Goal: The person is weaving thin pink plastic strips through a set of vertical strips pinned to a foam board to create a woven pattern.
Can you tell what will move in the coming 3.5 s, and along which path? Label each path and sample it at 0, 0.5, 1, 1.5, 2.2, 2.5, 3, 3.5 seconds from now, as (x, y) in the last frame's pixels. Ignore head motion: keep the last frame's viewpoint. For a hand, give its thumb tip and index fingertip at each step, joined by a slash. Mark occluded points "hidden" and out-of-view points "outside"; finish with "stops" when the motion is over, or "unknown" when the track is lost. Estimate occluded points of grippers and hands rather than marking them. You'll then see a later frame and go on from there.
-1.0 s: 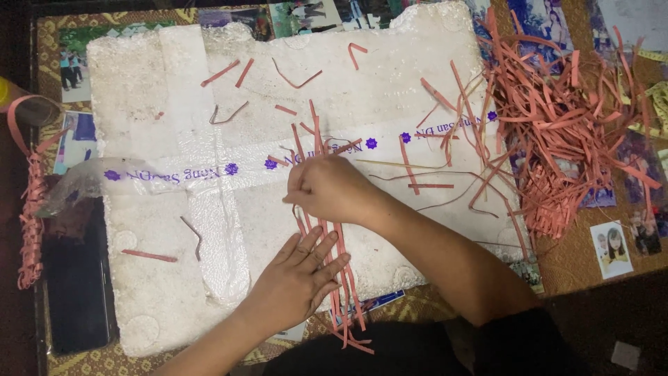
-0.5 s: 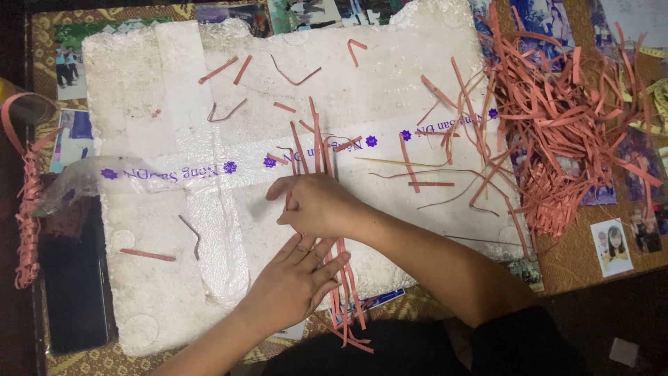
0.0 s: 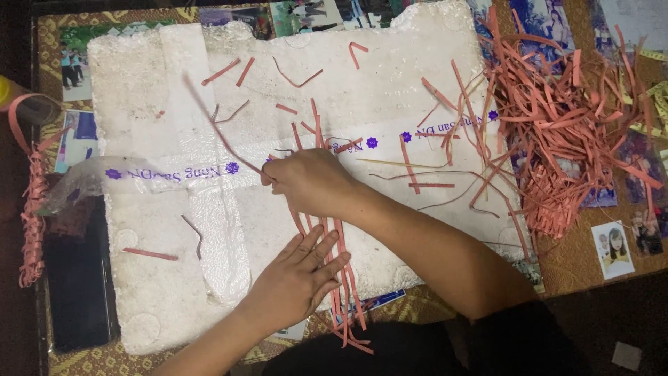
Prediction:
long thin pink plastic strip: (254, 168) (300, 124) (346, 137) stops
pink plastic strip: hidden hidden hidden (496, 164) (563, 97) (560, 138) (634, 163) hidden
right hand: (279, 185)/(271, 187) (273, 185)/(260, 159) (455, 164)/(458, 154) (482, 170)/(492, 160) (546, 157)/(540, 160) (577, 153)/(575, 158) (647, 166)/(662, 157) (507, 57)/(522, 39)

